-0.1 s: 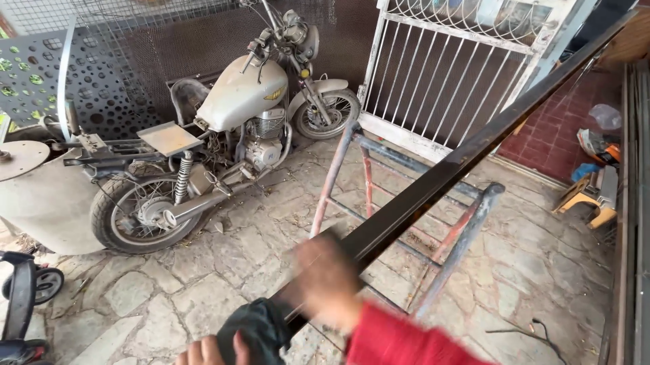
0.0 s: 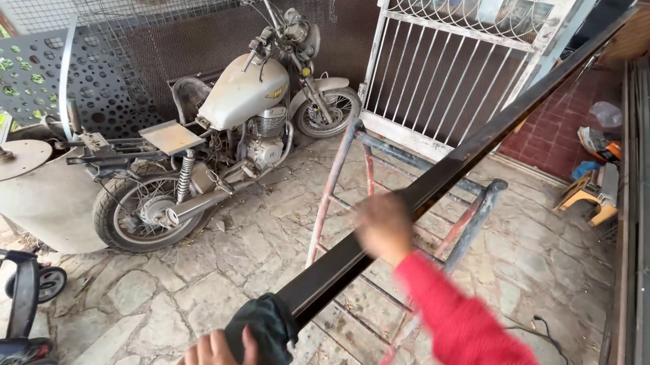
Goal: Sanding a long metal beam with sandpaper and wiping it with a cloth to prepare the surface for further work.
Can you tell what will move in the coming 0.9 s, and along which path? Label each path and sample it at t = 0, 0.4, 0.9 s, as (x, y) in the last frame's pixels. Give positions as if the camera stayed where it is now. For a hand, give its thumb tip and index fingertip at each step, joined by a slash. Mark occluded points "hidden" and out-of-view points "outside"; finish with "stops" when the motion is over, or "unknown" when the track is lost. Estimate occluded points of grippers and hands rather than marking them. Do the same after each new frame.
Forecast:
dark sandpaper sheet: (394, 206) (352, 236) (461, 212)
left hand: (247, 327)/(223, 338) (282, 347)/(228, 308) (273, 346)/(227, 321)
right hand: (379, 219)/(372, 232) (322, 263)/(311, 259) (508, 200)/(469, 199)

